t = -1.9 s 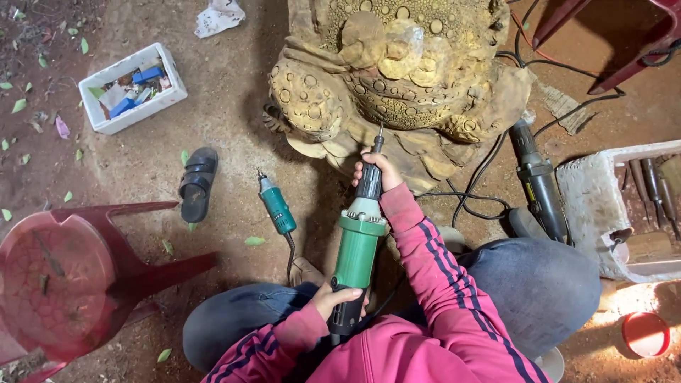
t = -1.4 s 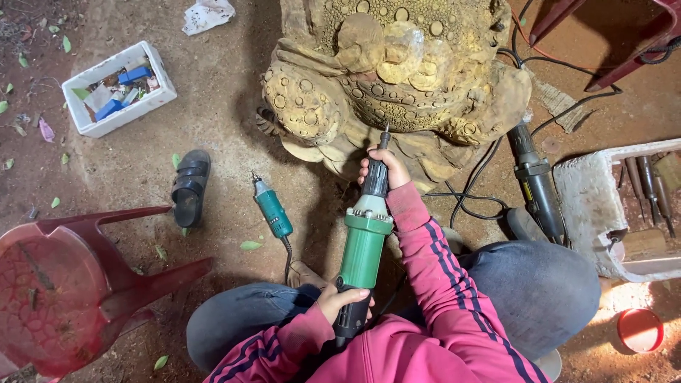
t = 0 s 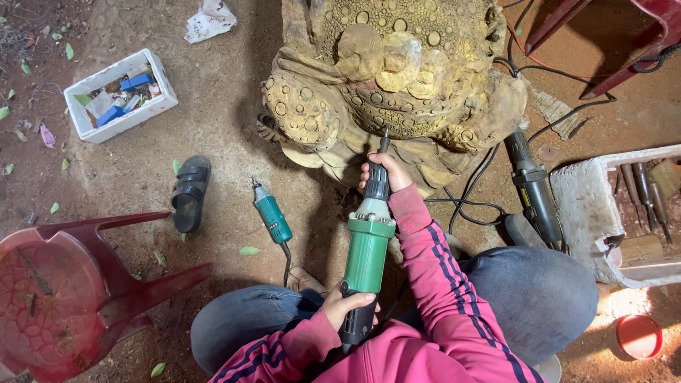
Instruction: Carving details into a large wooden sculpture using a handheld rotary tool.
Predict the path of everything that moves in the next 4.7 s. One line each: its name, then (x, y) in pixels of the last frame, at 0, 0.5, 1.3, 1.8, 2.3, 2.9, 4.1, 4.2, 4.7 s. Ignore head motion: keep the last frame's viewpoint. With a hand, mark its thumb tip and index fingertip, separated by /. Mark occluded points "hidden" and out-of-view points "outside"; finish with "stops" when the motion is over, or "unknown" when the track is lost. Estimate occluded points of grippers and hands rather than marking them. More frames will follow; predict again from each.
left hand: (368, 297)/(373, 290) (372, 296)/(375, 289) (370, 296)/(374, 289) (371, 296)/(373, 288) (371, 296)/(373, 288) (371, 298)/(374, 289) (378, 307)/(374, 287) stops

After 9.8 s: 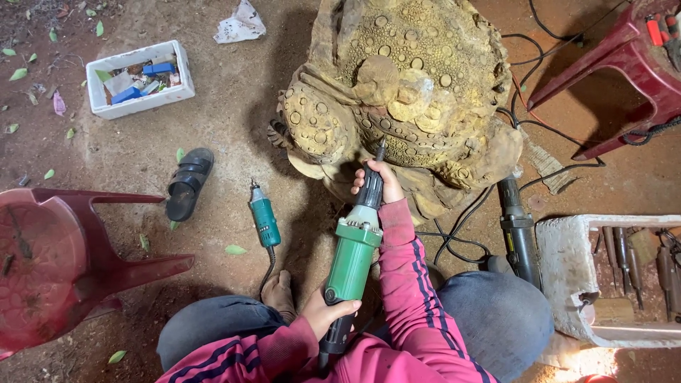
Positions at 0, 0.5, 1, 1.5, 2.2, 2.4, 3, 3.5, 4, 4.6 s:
left hand: (355, 304)/(353, 289) (354, 302)/(351, 286) (350, 302)/(347, 284) (350, 302)/(348, 283) (347, 298)/(344, 277) (347, 298)/(344, 277) (350, 297)/(346, 276) stops
right hand: (373, 162)/(366, 161) (374, 161)/(368, 158) (375, 161)/(370, 158) (376, 160)/(370, 157) (376, 160)/(371, 156) (377, 160)/(371, 156) (378, 159)/(373, 155) (378, 159)/(374, 155) stops

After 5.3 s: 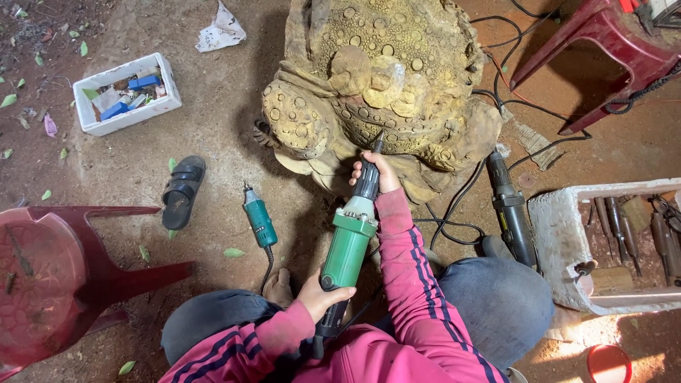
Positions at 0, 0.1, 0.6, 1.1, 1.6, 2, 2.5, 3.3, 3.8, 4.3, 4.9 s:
right hand: (368, 153)/(364, 152) (368, 154)/(364, 153) (371, 159)/(367, 156) (371, 157)/(368, 153) (371, 155)/(368, 153) (373, 158)/(369, 154) (372, 157)/(369, 155) (358, 168)/(355, 165) (362, 165)/(356, 159) (380, 160)/(374, 151) (381, 159)/(375, 149)

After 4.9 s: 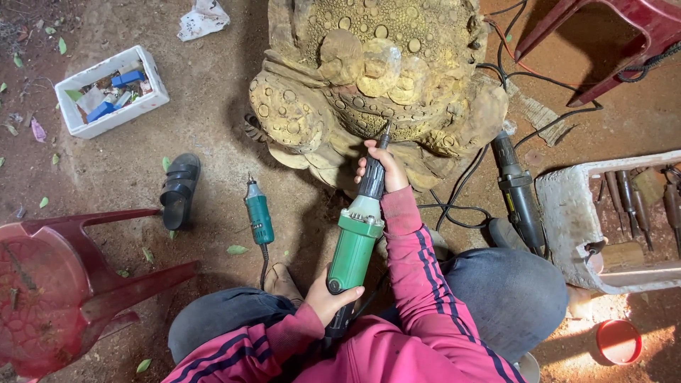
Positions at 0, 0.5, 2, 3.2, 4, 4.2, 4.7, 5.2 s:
right hand: (375, 151)/(368, 141) (374, 148)/(368, 140) (366, 155)/(360, 148) (359, 158)/(353, 148) stops

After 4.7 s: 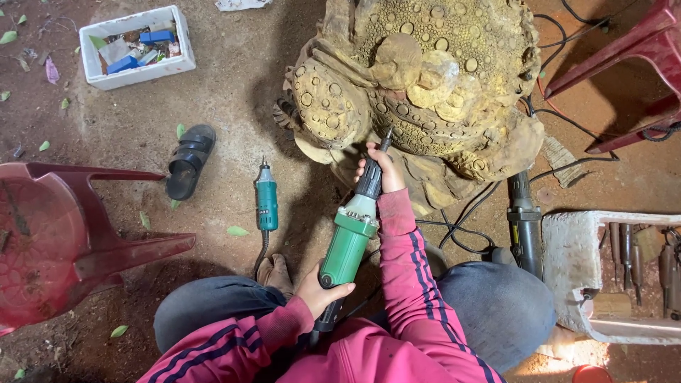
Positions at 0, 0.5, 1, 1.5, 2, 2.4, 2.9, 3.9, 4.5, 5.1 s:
left hand: (349, 287)/(342, 267) (347, 283)/(340, 260) stops

